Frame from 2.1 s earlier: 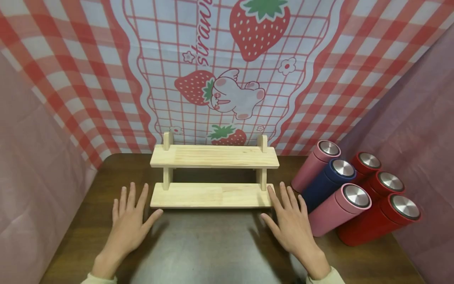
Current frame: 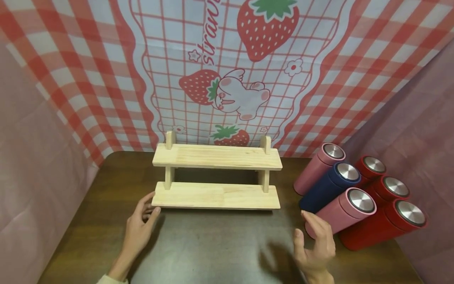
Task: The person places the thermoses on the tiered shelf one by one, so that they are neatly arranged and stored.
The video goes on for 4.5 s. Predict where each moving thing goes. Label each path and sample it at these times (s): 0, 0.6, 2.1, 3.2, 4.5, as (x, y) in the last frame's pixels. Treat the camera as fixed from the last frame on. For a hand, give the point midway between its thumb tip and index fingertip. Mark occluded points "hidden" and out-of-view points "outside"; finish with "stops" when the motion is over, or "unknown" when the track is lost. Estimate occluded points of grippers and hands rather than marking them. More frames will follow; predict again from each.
pink thermos: (341, 214) (341, 214) (339, 213) (339, 215) (324, 219)
right hand: (307, 219) (334, 222) (357, 205) (358, 209) (344, 213)

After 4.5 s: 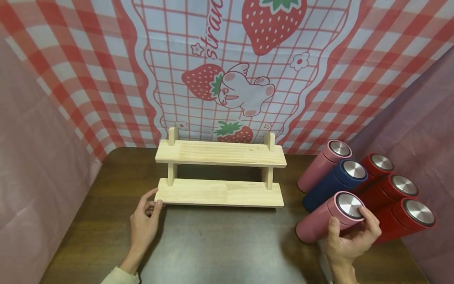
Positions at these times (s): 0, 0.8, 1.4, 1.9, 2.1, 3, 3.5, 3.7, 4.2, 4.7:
pink thermos: (330, 218) (314, 211) (292, 195) (274, 186) (266, 180) (247, 159) (233, 148) (230, 144) (223, 135) (218, 125)
right hand: (351, 212) (334, 200) (312, 180) (291, 168) (283, 161) (263, 137) (246, 125) (242, 120) (235, 108) (229, 99)

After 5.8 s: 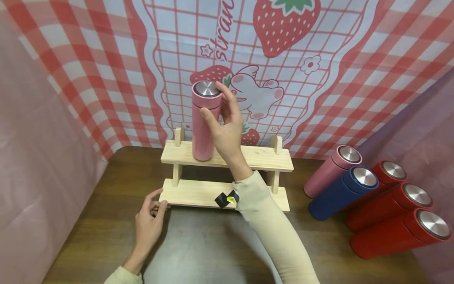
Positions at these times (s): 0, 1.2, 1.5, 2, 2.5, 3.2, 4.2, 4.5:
pink thermos: (205, 121) (194, 119) stops
right hand: (214, 98) (199, 96) (200, 96) (200, 96) (210, 101) (228, 116) (253, 157) (262, 168)

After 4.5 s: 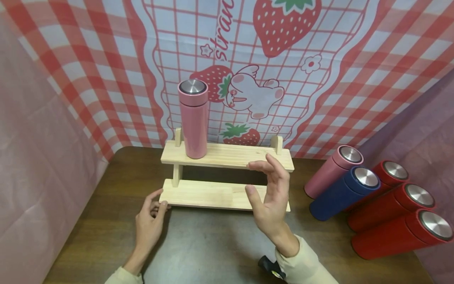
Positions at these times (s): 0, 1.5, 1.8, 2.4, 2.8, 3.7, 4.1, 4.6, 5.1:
right hand: (263, 168) (317, 185) (339, 180) (379, 177) (382, 175) (368, 173) (362, 174) stops

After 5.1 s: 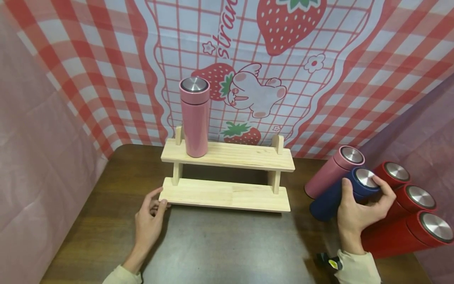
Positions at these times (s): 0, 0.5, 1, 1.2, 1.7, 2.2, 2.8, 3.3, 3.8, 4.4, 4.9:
dark blue thermos: (343, 195) (342, 195) (343, 195) (341, 196) (339, 197) (332, 199) (317, 191) (307, 182) (295, 174) (280, 162) (273, 152)
right hand: (362, 177) (361, 178) (364, 179) (363, 179) (359, 181) (350, 181) (332, 171) (322, 161) (310, 150) (292, 137) (286, 125)

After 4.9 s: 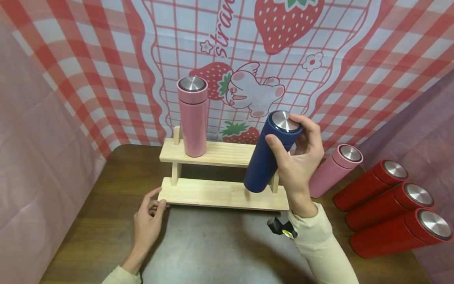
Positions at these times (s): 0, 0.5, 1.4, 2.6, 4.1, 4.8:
dark blue thermos: (271, 151) (264, 140) (249, 127) (238, 121) stops
right hand: (285, 124) (276, 110) (259, 98) (245, 93) stops

